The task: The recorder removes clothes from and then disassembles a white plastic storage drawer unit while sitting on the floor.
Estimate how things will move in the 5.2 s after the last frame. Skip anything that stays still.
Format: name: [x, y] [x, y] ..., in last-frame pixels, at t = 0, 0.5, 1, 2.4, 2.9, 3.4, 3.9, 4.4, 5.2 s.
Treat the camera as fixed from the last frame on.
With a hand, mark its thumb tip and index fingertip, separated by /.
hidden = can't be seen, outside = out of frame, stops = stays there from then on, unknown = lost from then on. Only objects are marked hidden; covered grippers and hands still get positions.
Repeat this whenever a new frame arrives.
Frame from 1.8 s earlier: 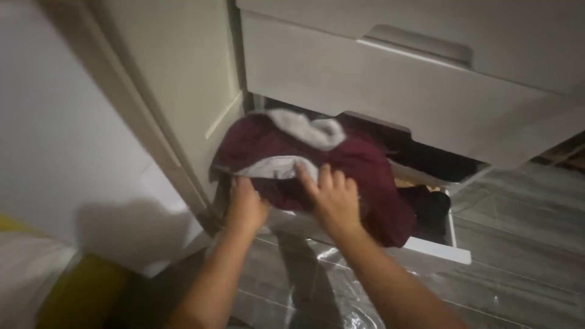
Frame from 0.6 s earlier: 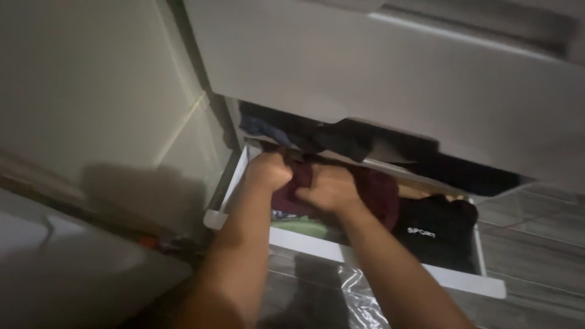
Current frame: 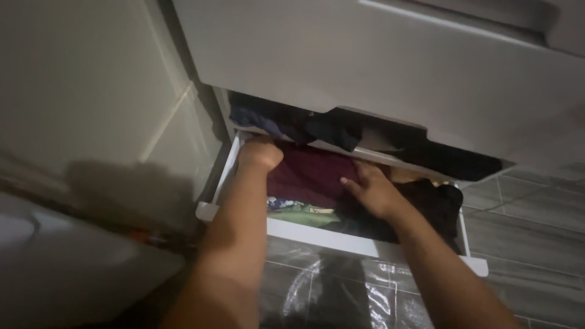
maroon garment: [314, 176] [315, 171] [317, 158] [341, 172] [341, 172] hidden hidden hidden hidden
white drawer with front panel: [336, 232] [336, 232] [336, 232] [334, 205] [339, 180] [343, 177] [344, 178] [343, 179] [339, 174]
left hand: [273, 148]/[270, 146] [279, 153]/[277, 145] [295, 143]/[271, 125] [316, 218]/[289, 177] [307, 177]/[246, 127] [323, 191]/[318, 155] [313, 176]/[300, 146] [311, 173]/[298, 143] [305, 166]/[245, 149]
right hand: [343, 181]/[356, 157] [340, 163]/[360, 151] [341, 145]/[360, 132] [399, 197]/[418, 179] [413, 208]/[512, 184] [396, 215]/[415, 184] [415, 208]/[445, 191] [407, 203]/[474, 177] [414, 195]/[457, 188]

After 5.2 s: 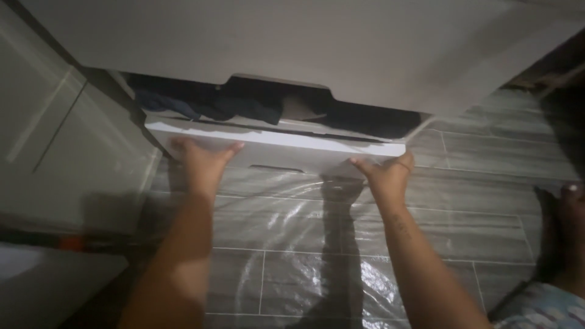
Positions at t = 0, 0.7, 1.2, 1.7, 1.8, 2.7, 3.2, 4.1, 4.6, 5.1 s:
white drawer without front panel: [277, 112] [277, 112] [277, 112] [276, 108] [278, 111] [296, 159] [285, 178] [279, 209] stops
black trousers: [373, 120] [373, 120] [373, 120] [373, 120] [373, 120] [373, 120] [373, 120] [376, 146] [342, 223] [351, 228]
left hand: [241, 146]/[175, 137] [198, 129]/[159, 118] [204, 134]/[144, 115] [219, 121]/[222, 120] [238, 124]/[241, 118] [256, 174]/[259, 172] [248, 206]/[248, 204] [260, 266]/[261, 254] [302, 274]/[310, 253] [309, 278]/[308, 274]
right hand: [352, 157]/[392, 144] [376, 143]/[395, 139] [367, 144]/[418, 144] [347, 128]/[373, 113] [346, 134]/[351, 128] [349, 191]/[352, 187] [346, 214]/[348, 208] [421, 189]/[434, 157] outside unknown

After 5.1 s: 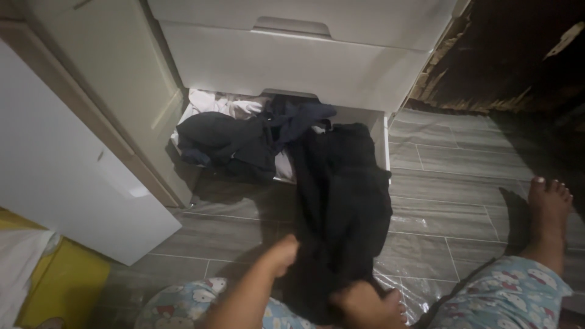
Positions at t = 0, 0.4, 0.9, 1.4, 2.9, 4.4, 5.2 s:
black trousers: [340, 215] [352, 227] [313, 264] [318, 238] [275, 259] stops
dark navy garment: [297, 117] [297, 117] [297, 117] [297, 117] [298, 121] [304, 234] hidden
gray shirt: [283, 165] [283, 165] [283, 165] [283, 165] [283, 165] [290, 150] [321, 228]
left hand: [306, 246]/[306, 250] [328, 277]/[331, 277] [325, 281]/[323, 286] [271, 218]/[272, 214] [242, 179]/[247, 174] [296, 242]/[294, 228] [288, 213]/[292, 206]

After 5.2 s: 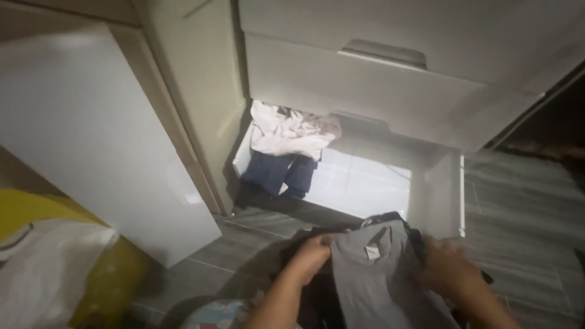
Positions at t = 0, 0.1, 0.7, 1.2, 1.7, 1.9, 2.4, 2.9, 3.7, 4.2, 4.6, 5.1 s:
white drawer without front panel: [352, 174] [352, 174] [352, 174] [352, 174] [352, 174] [352, 174] [352, 174] [352, 174] [352, 174] [349, 183] [357, 187] [360, 169]
gray shirt: [379, 274] [378, 273] [356, 266] hidden hidden hidden hidden hidden hidden hidden hidden hidden
off-white garment: [291, 133] [291, 133] [282, 130] [326, 211] [420, 268] [403, 261] [404, 270] [353, 240] [389, 275] [397, 286] stops
folded blue garment: [279, 174] [279, 174] [279, 174] [279, 174] [279, 174] [279, 174] [304, 179] [433, 276] [490, 286] outside stops
left hand: [340, 246]/[343, 237] [335, 241]/[338, 235] [297, 204]/[302, 202] [303, 199]/[317, 193] [313, 219]/[299, 207] [272, 190]/[276, 192] [298, 201]/[301, 198] [374, 274]/[388, 251] outside/[401, 270] [317, 221]/[307, 200] [267, 200]/[237, 206] [287, 163]/[283, 162]
right hand: [406, 268]/[414, 239] [387, 243]/[394, 207] [314, 162]/[304, 150] [403, 289]/[384, 270] [427, 312]/[428, 308] [445, 315]/[452, 311] [460, 297]/[450, 271] [480, 257]/[492, 251] [444, 265]/[453, 244] [438, 218]/[448, 224] [469, 209]/[470, 217] [474, 194]/[478, 204]

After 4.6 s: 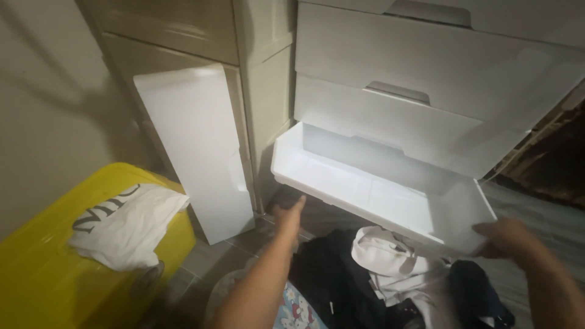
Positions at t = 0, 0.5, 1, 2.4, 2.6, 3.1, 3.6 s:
white drawer without front panel: [377, 192] [378, 176] [377, 176] [377, 169] [373, 168] [373, 185] [369, 181]
left hand: [305, 197]/[280, 202] [322, 167]/[320, 169] [323, 163]/[322, 176] [285, 124]/[277, 116] [282, 126]/[276, 115] [280, 148]/[270, 142] [279, 154]/[270, 148]
right hand: [478, 224]/[482, 233] [479, 208]/[485, 219] [484, 203]/[491, 209] [492, 189]/[500, 197] [486, 198]/[495, 213] [481, 228]/[486, 232] [473, 232]/[477, 242]

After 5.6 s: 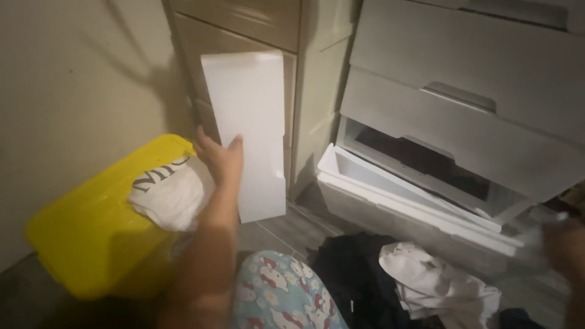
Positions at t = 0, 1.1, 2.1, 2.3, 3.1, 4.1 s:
white drawer without front panel: [420, 210] [413, 247] stops
white drawer front panel: [249, 133] [436, 133] [476, 197] [489, 195] [459, 206] [396, 185]
left hand: [239, 136]/[204, 127] [450, 100]/[436, 83] [375, 152]/[388, 156] [371, 140]/[386, 146] [352, 148]/[374, 155] [290, 139]/[295, 135]
right hand: [561, 238]/[570, 236] [428, 264]/[454, 236] outside outside outside [528, 316]/[515, 299]

